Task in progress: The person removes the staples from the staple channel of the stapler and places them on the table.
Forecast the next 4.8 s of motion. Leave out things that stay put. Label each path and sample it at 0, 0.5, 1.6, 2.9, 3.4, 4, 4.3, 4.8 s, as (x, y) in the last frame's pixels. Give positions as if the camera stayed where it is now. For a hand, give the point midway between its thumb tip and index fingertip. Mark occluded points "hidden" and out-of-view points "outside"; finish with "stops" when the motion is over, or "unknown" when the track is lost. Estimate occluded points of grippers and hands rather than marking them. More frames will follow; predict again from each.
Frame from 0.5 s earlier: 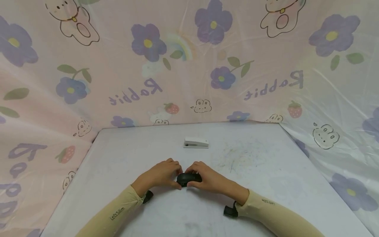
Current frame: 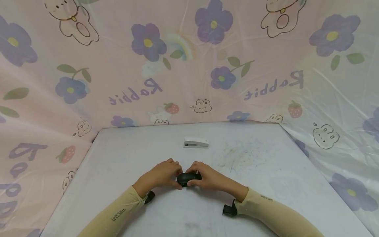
black stapler: (191, 178) (190, 178) (195, 177) (200, 180) (201, 179) stops
right hand: (187, 181) (187, 180) (197, 176) (214, 174) (218, 174) (226, 177) (225, 176) (210, 173)

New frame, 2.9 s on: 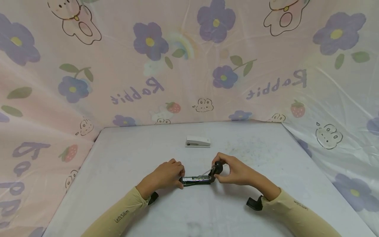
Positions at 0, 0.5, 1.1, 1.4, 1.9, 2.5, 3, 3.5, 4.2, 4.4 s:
right hand: (216, 174) (220, 174) (228, 177) (227, 176) (212, 173) (198, 185) (196, 186) (195, 185) (191, 182) (190, 182)

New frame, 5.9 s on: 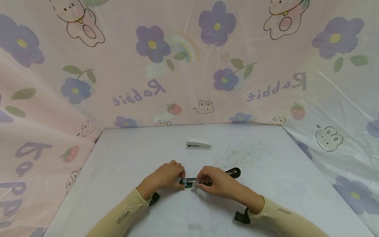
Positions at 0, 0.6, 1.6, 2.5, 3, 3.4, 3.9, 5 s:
black stapler: (197, 180) (207, 178) stops
silver staple strip: (195, 184) (196, 197) (199, 198) stops
left hand: (183, 186) (183, 186) (184, 186) (184, 185) (184, 176) (181, 159) (185, 149) (189, 148)
right hand: (199, 186) (199, 197) (203, 202) (205, 201) (209, 176) (212, 151) (204, 141) (199, 142)

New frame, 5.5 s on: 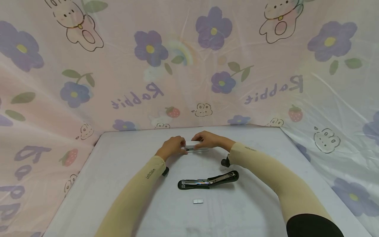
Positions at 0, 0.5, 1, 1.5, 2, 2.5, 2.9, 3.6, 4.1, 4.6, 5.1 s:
white stapler: (195, 147) (195, 147) (196, 144) (197, 144) (199, 144) (201, 144) (203, 145) stops
right hand: (194, 146) (194, 145) (196, 142) (198, 141) (205, 138) (209, 138) (213, 137) (216, 138) (222, 140) (224, 143) (216, 139)

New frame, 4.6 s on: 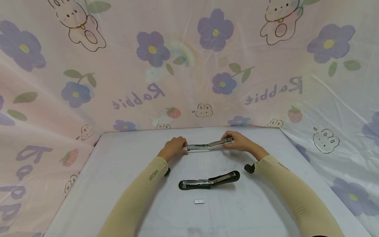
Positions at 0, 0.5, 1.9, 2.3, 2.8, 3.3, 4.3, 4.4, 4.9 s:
white stapler: (208, 145) (206, 146) (197, 148) stops
right hand: (224, 144) (216, 139) (200, 149) (198, 150) (198, 147) (196, 146) (195, 145) (195, 144) (198, 146)

